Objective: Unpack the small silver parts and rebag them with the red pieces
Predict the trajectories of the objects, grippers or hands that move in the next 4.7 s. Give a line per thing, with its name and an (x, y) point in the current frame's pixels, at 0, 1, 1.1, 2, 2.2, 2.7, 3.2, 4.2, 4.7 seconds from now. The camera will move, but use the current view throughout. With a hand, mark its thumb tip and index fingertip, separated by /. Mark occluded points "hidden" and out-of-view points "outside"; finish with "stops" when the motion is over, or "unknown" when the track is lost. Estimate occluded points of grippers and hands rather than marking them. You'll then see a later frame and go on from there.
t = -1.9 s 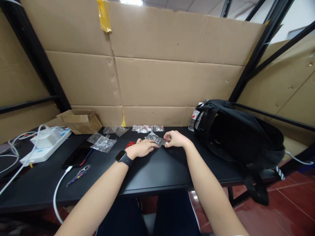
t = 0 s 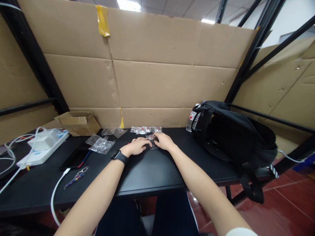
clear plastic bag: (152, 142) (150, 137) (151, 137) (150, 139) (150, 138) (153, 133) stops
left hand: (144, 148)/(151, 147) (145, 138)/(145, 134) (145, 139)/(146, 134) (148, 141)/(150, 140) (146, 139)/(147, 140) (130, 141)/(131, 142) (137, 144)/(135, 145) (138, 143)/(137, 146) (149, 142)/(149, 145)
right hand: (155, 142)/(154, 137) (156, 139)/(155, 136) (157, 140)/(155, 133) (155, 140)/(153, 139) (153, 140)/(152, 136) (156, 133)/(156, 131) (161, 136)/(162, 132) (165, 140)/(163, 135) (162, 140)/(160, 135)

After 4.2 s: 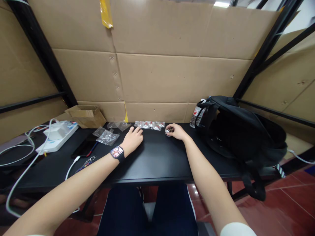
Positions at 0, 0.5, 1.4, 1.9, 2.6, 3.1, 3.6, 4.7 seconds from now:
small silver disc: (169, 130) (166, 130) (158, 130) (156, 129) (155, 130) (156, 129) (153, 130) (153, 143)
small red piece: hidden hidden (150, 130) hidden hidden (152, 130) (153, 131) (153, 141)
left hand: (141, 137)/(140, 140) (151, 136)/(152, 139) (151, 132)/(151, 130) (152, 131)/(152, 132) (152, 130)/(152, 131) (151, 131)/(152, 131) (150, 129)/(152, 129) (137, 139)/(137, 138)
right hand: (168, 135)/(166, 130) (165, 135)/(163, 130) (156, 136)/(155, 127) (153, 136)/(153, 126) (153, 135)/(153, 127) (152, 134)/(155, 129) (154, 131)/(155, 133) (165, 137)/(164, 131)

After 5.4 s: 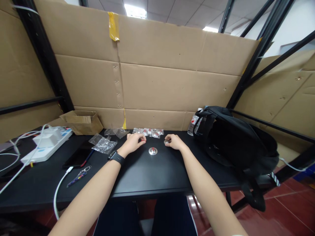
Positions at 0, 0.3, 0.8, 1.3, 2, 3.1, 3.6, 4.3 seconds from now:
small silver disc: (153, 151) (153, 151) (153, 151) (153, 151) (153, 151) (152, 151) (156, 136) (152, 140)
small silver disc: (167, 140) (165, 138) (155, 135) (152, 136) (152, 138) hidden (150, 137) (150, 140)
small red piece: (153, 149) (153, 149) (153, 149) (153, 149) (153, 149) hidden (158, 135) (153, 138)
small red piece: (144, 141) (147, 139) (149, 137) (151, 137) (154, 139) hidden (148, 137) (149, 138)
left hand: (145, 141)/(145, 142) (148, 140)/(148, 140) (150, 138)/(151, 137) (150, 137)/(150, 137) (150, 140)/(154, 138) (148, 142)/(149, 143) (147, 139)/(147, 140) (151, 139)/(151, 140)
right hand: (166, 145)/(165, 140) (164, 144)/(162, 139) (151, 143)/(154, 133) (152, 138)/(153, 138) (155, 141)/(155, 142) (153, 153)/(151, 148) (158, 137)/(158, 137) (153, 140)/(151, 135)

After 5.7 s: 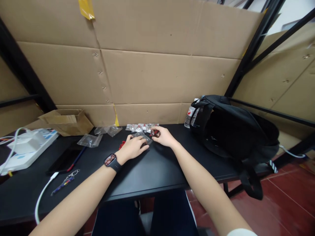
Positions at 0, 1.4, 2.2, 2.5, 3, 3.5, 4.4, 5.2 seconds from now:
small silver disc: (155, 132) (148, 140) (145, 139) hidden hidden hidden (142, 133) (142, 133)
small silver disc: (154, 133) (147, 141) (144, 139) hidden hidden hidden (140, 133) (140, 133)
left hand: (148, 146)/(147, 145) (144, 155)/(150, 153) (140, 144)/(142, 141) (140, 139)/(140, 140) (138, 140)/(142, 138) (140, 142)/(142, 140) (130, 137)/(129, 138) (133, 136)/(134, 137)
right hand: (153, 138)/(150, 130) (149, 144)/(152, 141) (150, 145)/(149, 141) (151, 138)/(150, 139) (151, 139)/(148, 137) (148, 139)/(146, 139) (164, 141)/(161, 134) (159, 139)/(157, 135)

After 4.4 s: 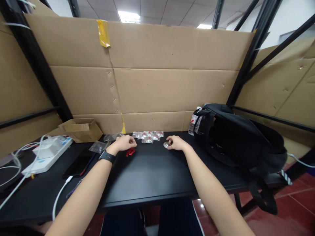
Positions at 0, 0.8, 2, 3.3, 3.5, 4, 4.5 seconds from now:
small silver disc: (168, 143) (164, 143) (153, 143) (151, 151) stops
small silver disc: (166, 146) (166, 146) hidden hidden (164, 145) (165, 145) (155, 140)
small red piece: (134, 145) (139, 142) (148, 143) (152, 148) stops
small red piece: hidden hidden hidden hidden (131, 151) (136, 150) (146, 144)
left hand: (136, 144)/(135, 145) (139, 143)/(140, 144) (149, 145)/(149, 145) (143, 144)/(146, 140) (133, 149)/(133, 150) (138, 150)/(137, 151) (146, 144)/(146, 145)
right hand: (169, 149)/(166, 142) (164, 147)/(162, 143) (150, 150)/(149, 141) (154, 146)/(154, 147) (162, 150)/(160, 144) (164, 148)/(162, 144) (152, 146)/(152, 139)

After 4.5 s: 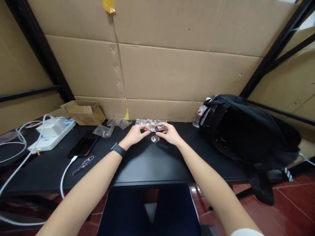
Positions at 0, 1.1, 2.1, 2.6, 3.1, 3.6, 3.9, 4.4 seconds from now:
clear plastic bag: (124, 123) (124, 123) (124, 123) (124, 123) (124, 123) (124, 123) (125, 124) (158, 137)
small silver disc: (155, 139) (155, 139) (155, 139) (155, 131) (154, 132) (156, 130) (159, 128) (165, 129)
small silver disc: (159, 128) (151, 130) (149, 132) (152, 131) (152, 132) (155, 130) (158, 128) (164, 129)
small red piece: (155, 137) (155, 137) (156, 133) (157, 131) (156, 130) (160, 130) (163, 130) (167, 129)
left hand: (151, 132)/(150, 133) (153, 130)/(153, 131) (150, 132)/(150, 133) (150, 132)/(150, 132) (152, 132)/(152, 132) (142, 128)/(142, 124) (127, 128)/(126, 129) (156, 145)/(158, 144)
right hand: (156, 134)/(156, 127) (154, 130)/(155, 132) (157, 139)/(154, 137) (158, 132)/(157, 133) (155, 131)/(157, 131) (156, 131)/(154, 125) (157, 130)/(158, 124) (164, 134)/(160, 126)

